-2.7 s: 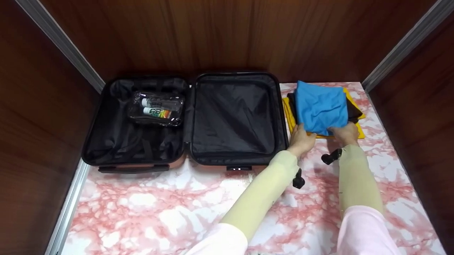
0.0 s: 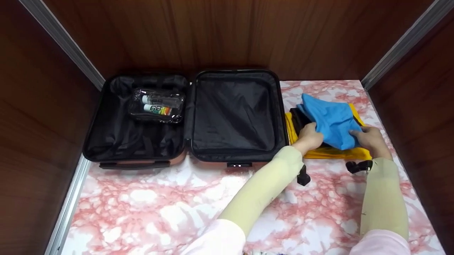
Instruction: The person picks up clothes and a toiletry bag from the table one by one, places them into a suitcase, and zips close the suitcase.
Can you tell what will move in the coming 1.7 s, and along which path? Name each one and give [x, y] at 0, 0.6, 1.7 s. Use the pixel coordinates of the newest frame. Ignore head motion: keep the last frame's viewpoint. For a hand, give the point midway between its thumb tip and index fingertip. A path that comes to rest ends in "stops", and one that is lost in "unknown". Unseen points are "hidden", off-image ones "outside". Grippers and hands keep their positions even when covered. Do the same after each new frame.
folded blue garment: [333, 123] [331, 116] [313, 96]
folded dark brown garment: [311, 123] [324, 134] [324, 134]
left hand: [322, 126] [321, 116] [296, 87]

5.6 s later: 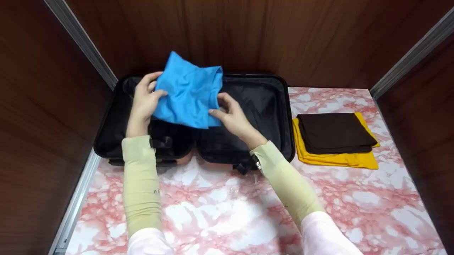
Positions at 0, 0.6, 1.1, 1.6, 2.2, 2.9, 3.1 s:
folded blue garment: [189, 94] [172, 106] [162, 110] [155, 118] [152, 127] [148, 130] [149, 131]
left hand: [170, 81] [152, 96] [141, 101] [135, 111] [134, 119] [127, 127] [133, 127]
right hand: [214, 102] [199, 116] [190, 119] [186, 125] [179, 134] [177, 139] [177, 139]

